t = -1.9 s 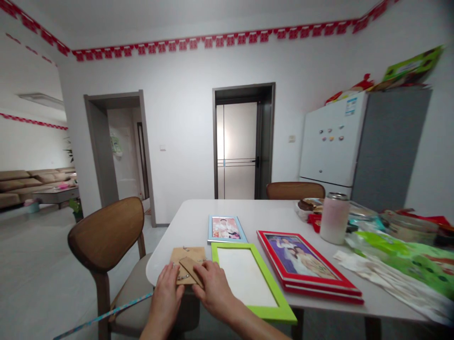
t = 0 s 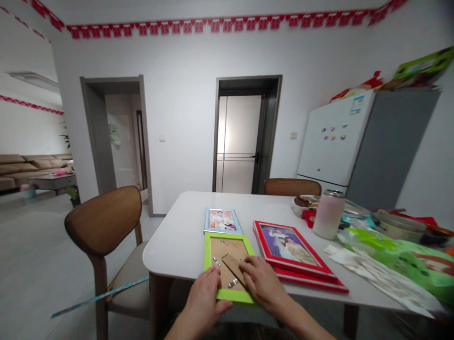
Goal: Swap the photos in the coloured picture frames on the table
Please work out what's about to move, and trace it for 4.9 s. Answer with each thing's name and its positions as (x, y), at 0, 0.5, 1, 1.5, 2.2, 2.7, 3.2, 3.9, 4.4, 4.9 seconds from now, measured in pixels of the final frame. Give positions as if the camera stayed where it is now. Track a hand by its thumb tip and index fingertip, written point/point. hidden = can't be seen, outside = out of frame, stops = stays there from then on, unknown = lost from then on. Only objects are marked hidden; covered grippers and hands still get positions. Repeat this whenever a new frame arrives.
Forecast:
left hand: (229, 305)/(223, 275) (228, 305)/(221, 271) (227, 307)/(223, 276) (224, 317)/(219, 278) (226, 323)/(223, 285) (231, 321)/(223, 281) (231, 323)/(226, 291) (226, 314)/(222, 291) (239, 324)/(236, 287) (246, 306)/(249, 272)
right hand: (246, 271)/(239, 271) (239, 293)/(232, 296) (217, 268)/(216, 271) (224, 248)/(221, 248) (227, 241)/(228, 245) (226, 243)/(227, 243) (228, 242)/(229, 245) (238, 292)/(228, 301) (247, 278)/(237, 265) (263, 277)/(259, 265)

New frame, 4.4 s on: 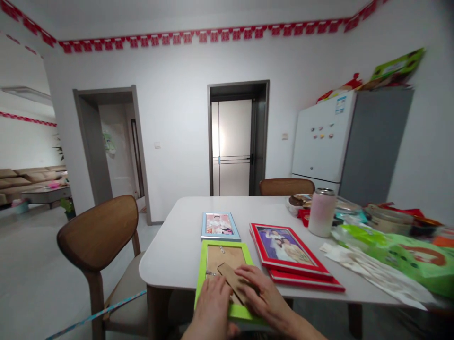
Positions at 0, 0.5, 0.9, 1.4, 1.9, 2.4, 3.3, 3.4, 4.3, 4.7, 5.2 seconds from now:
lime green picture frame: (226, 276) (227, 269) (236, 241) (283, 231) (294, 244) (302, 245) (290, 248) stops
light blue picture frame: (220, 226) (220, 226) (220, 226) (220, 226) (220, 226) (220, 226) (221, 258) (221, 259) (223, 271) (223, 272) (226, 274)
pink portrait photo with beige insert card: (220, 225) (220, 225) (220, 225) (220, 225) (220, 225) (220, 225) (221, 256) (221, 256) hidden hidden hidden
left hand: (237, 334)/(233, 295) (245, 314)/(246, 278) (226, 247)/(221, 234) (258, 242)/(252, 234) (283, 268)/(275, 252) (273, 268)/(256, 243) (231, 293)/(236, 270) (231, 288)/(240, 271) unknown
right hand: (243, 284)/(233, 271) (260, 282)/(255, 270) (240, 280)/(232, 286) (300, 233)/(294, 228) (315, 246)/(315, 245) (291, 235)/(290, 225) (247, 285)/(235, 270) (251, 283)/(242, 268) (237, 289)/(222, 283) (224, 291)/(217, 292) (244, 269)/(238, 269)

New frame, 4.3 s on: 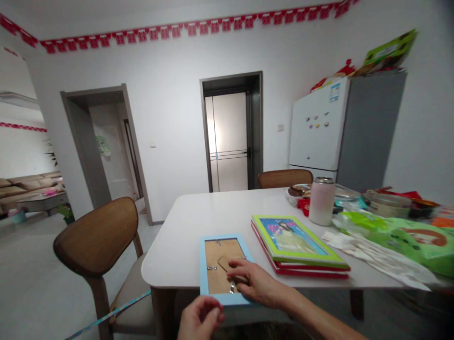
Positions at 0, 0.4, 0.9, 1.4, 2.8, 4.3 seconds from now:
light blue picture frame: (227, 268) (228, 269) (230, 271) (229, 271) (228, 280) (231, 266)
brown backing board of the blue frame: (226, 265) (225, 265) (227, 269) (224, 265) (220, 262) (167, 271)
right hand: (243, 286)/(227, 281) (229, 289)/(222, 290) (249, 265)/(243, 265) (211, 268)/(209, 269) (230, 264)/(227, 262) (244, 254)/(247, 236)

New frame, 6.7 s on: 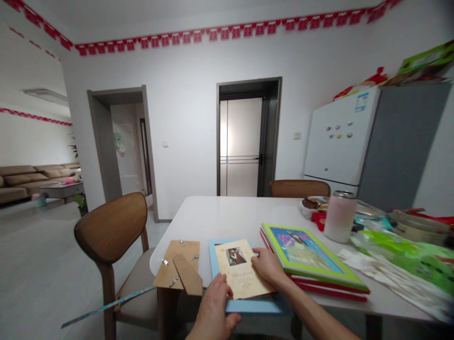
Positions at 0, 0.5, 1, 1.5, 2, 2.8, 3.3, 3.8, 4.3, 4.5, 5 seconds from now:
light blue picture frame: (243, 277) (243, 277) (243, 277) (243, 277) (243, 277) (243, 277) (243, 277) (243, 277) (243, 277) (243, 277) (225, 272)
brown backing board of the blue frame: (179, 265) (179, 265) (179, 265) (179, 265) (180, 265) (232, 267) (228, 267) (226, 264) (224, 265) (224, 264) (228, 269)
left hand: (235, 321)/(235, 300) (236, 321)/(234, 301) (231, 317)/(232, 290) (218, 319)/(223, 293) (168, 296)/(170, 267) (225, 296)/(224, 275) (222, 292)/(224, 290) (220, 305)/(227, 288) (215, 301)/(226, 281) (215, 307)/(226, 285) (219, 314)/(229, 285)
right hand: (255, 257)/(248, 253) (249, 264)/(249, 269) (261, 288)/(252, 285) (262, 295)/(246, 281) (218, 281)/(212, 265) (253, 288)/(241, 273) (246, 290)/(236, 279) (243, 280)/(236, 268) (241, 282)/(235, 277) (241, 282)/(234, 276) (243, 265)/(240, 266)

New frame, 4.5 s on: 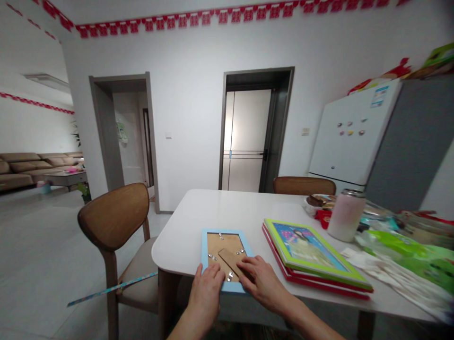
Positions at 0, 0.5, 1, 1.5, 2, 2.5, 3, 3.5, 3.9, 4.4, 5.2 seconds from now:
light blue picture frame: (228, 259) (231, 264) (233, 267) (235, 272) (234, 271) (236, 271) (236, 271) (238, 273) (238, 275) (244, 277) (243, 269)
brown backing board of the blue frame: (227, 257) (230, 262) (232, 264) (232, 270) (232, 270) (233, 268) (235, 266) (235, 271) (235, 273) (240, 274) (245, 267)
left hand: (216, 297)/(226, 277) (219, 304)/(230, 277) (222, 305)/(232, 279) (225, 314)/(236, 289) (233, 312)/(232, 285) (233, 312)/(231, 284) (233, 310)/(234, 289) (238, 319)/(235, 286) (239, 313)/(234, 286) (237, 309)/(235, 290) (250, 316)/(254, 286)
right hand: (242, 275)/(236, 268) (244, 258)/(242, 259) (249, 262)/(245, 267) (228, 242)/(226, 243) (227, 240)/(225, 242) (220, 256)/(219, 262) (218, 263)/(215, 268) (229, 242)/(227, 245) (231, 241)/(230, 243) (241, 252)/(235, 254) (270, 278)/(263, 259)

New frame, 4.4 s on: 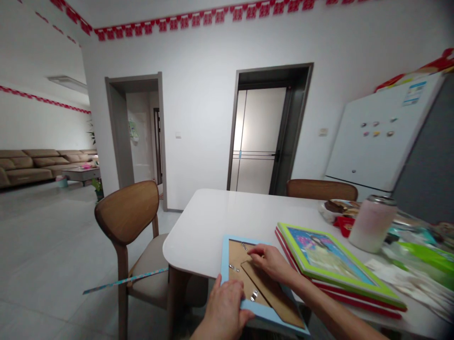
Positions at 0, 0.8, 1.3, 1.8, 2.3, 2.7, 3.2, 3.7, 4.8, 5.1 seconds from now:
lime green picture frame: (332, 260) (332, 260) (332, 260) (336, 269) (278, 246) (245, 228) (266, 235) stops
light blue picture frame: (258, 280) (256, 272) (285, 239) (338, 249) (280, 229) (245, 216) (255, 218) (255, 218) (258, 240) (283, 277)
brown backing board of the blue frame: (255, 277) (257, 269) hidden hidden hidden hidden hidden hidden hidden (284, 276)
pink portrait photo with beige insert card: hidden hidden (289, 238) (339, 247) (280, 228) (245, 214) hidden hidden (260, 239) hidden
red picture frame: (337, 291) (337, 291) (337, 291) (341, 287) (278, 256) (246, 237) (266, 241) stops
red picture frame: (340, 301) (340, 301) (340, 301) (343, 295) (279, 262) (246, 241) (267, 245) stops
left hand: (252, 312)/(249, 293) (265, 321)/(268, 291) (282, 242)/(263, 229) (319, 263)/(307, 246) (259, 249)/(259, 234) (229, 227)/(228, 221) (271, 204)/(247, 178) (248, 190)/(266, 213) (257, 246)/(252, 235) (285, 320)/(289, 291)
right hand: (254, 254)/(248, 256) (288, 283)/(279, 263) (310, 258)/(294, 244) unknown

